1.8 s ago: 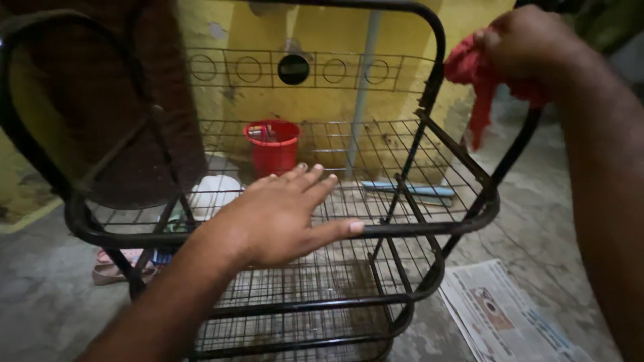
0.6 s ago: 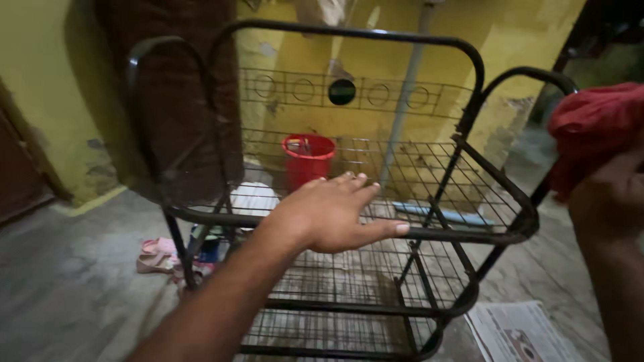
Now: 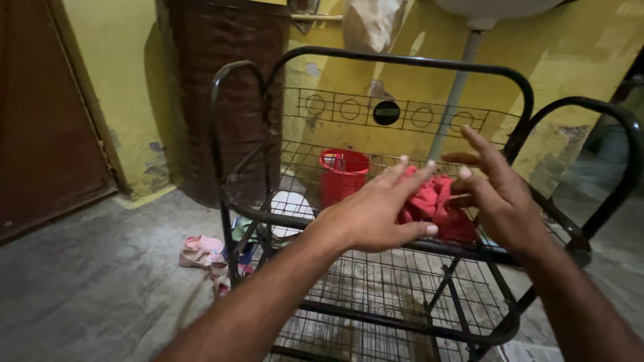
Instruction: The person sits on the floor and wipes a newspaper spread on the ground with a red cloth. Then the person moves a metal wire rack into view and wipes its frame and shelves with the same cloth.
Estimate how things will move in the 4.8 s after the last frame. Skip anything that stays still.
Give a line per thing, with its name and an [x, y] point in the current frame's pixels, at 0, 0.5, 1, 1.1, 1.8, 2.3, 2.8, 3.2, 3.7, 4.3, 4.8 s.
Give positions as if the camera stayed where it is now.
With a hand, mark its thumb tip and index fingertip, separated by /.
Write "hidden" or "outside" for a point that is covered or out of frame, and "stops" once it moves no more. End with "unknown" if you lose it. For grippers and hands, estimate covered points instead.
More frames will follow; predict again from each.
red cloth: [435, 206] [407, 155] [275, 64] [276, 66] [262, 77] [209, 63] [253, 76] [255, 78] [257, 81] [255, 78] [230, 108]
left hand: [440, 235]/[436, 157] [393, 156]/[407, 133] [267, 66]/[263, 44] [275, 75]/[271, 44] [255, 90]/[253, 89] [256, 76]/[252, 64] [257, 79]/[253, 81] [256, 80]/[250, 73] [266, 75]/[266, 84] [244, 73]/[241, 55] [230, 125]/[216, 86]
right hand: [463, 177]/[465, 129] [449, 189]/[440, 161] [414, 206]/[410, 197] [413, 207]/[410, 199] [416, 217]/[416, 190] [282, 181]/[294, 150] [260, 182]/[285, 149] [264, 186]/[286, 164] [268, 189]/[288, 167] [272, 192]/[291, 175] [271, 191]/[291, 177]

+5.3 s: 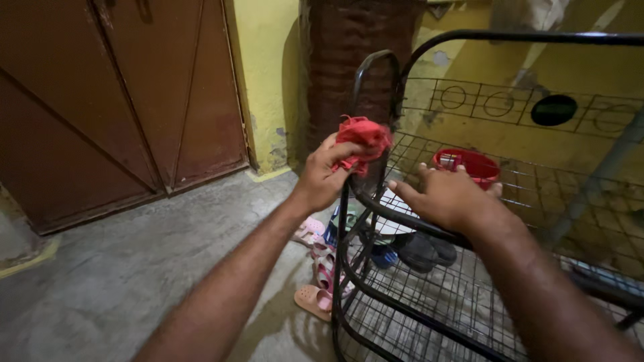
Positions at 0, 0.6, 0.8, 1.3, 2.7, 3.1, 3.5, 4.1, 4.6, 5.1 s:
red cloth: [362, 143] [470, 104] [463, 116] [479, 25] [428, 45] [449, 37] [518, 39] [566, 29] [632, 34] outside
left hand: [350, 164]/[367, 148] [469, 127]/[471, 123] [455, 144]/[434, 132] [465, 188]/[441, 174] [409, 68]/[396, 51] [404, 71]/[393, 52] [400, 76]/[391, 56] [516, 64]/[528, 27] [533, 59]/outside [531, 67]/[518, 31]
right hand: [392, 184]/[414, 170] [428, 165]/[466, 113] [454, 153]/[482, 100] [475, 58]/outside [443, 51]/[447, 33] [455, 50]/[477, 27] [531, 59]/[566, 30] [572, 51]/[597, 27] outside outside

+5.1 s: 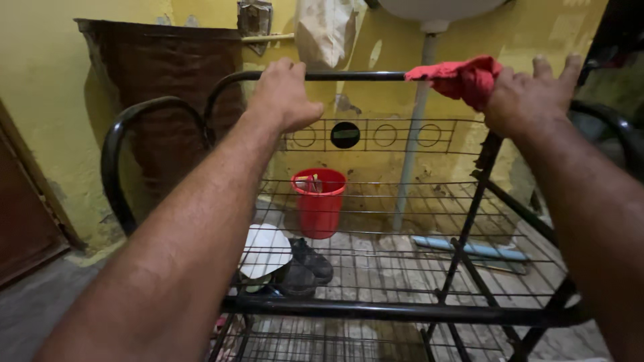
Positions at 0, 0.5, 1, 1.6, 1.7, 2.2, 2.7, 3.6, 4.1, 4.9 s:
red cloth: [465, 79] [479, 85] [463, 142] outside outside outside outside outside [481, 336] [462, 274]
left hand: [314, 105]/[296, 73] [305, 114]/[293, 55] [354, 202]/[316, 162] outside outside/[380, 352] outside/[369, 351] outside/[363, 339] outside/[364, 348] outside/[361, 338] [408, 347]/[384, 297]
right hand: [493, 99]/[510, 79] [502, 123]/[528, 122] [473, 165]/[470, 171] outside outside outside/[475, 351] outside/[391, 357] outside/[518, 339] [493, 343]/[496, 302] [457, 242]/[462, 253]

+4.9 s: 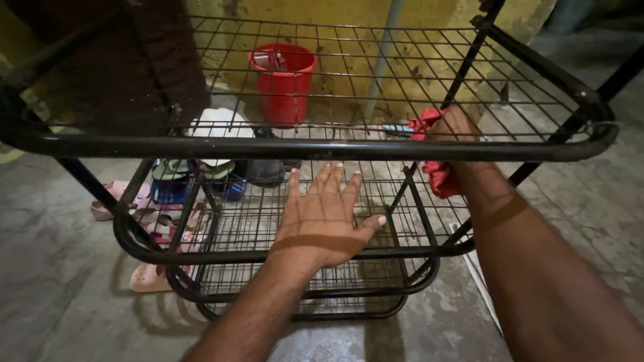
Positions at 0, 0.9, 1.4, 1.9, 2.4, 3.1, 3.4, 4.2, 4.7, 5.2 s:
red cloth: [435, 156] [443, 178] [456, 183] [462, 228] [371, 244] [361, 241] [352, 238] [234, 247] [154, 245] [59, 245]
left hand: [378, 218]/[354, 174] [380, 217]/[354, 173] [379, 216]/[353, 172] [380, 214]/[353, 168] [387, 197]/[356, 166] [367, 281]/[369, 220] [341, 261]/[361, 233] [222, 271]/[240, 257] [127, 270]/[149, 242] [1, 244]/[3, 196]
right hand: [434, 122]/[438, 134] [454, 197]/[477, 190] [466, 203]/[485, 197] [474, 249]/[495, 213] [361, 266]/[379, 240] [366, 283]/[388, 220] [382, 262]/[381, 221] [390, 255]/[393, 230] [394, 254]/[397, 229] [391, 250]/[398, 231]

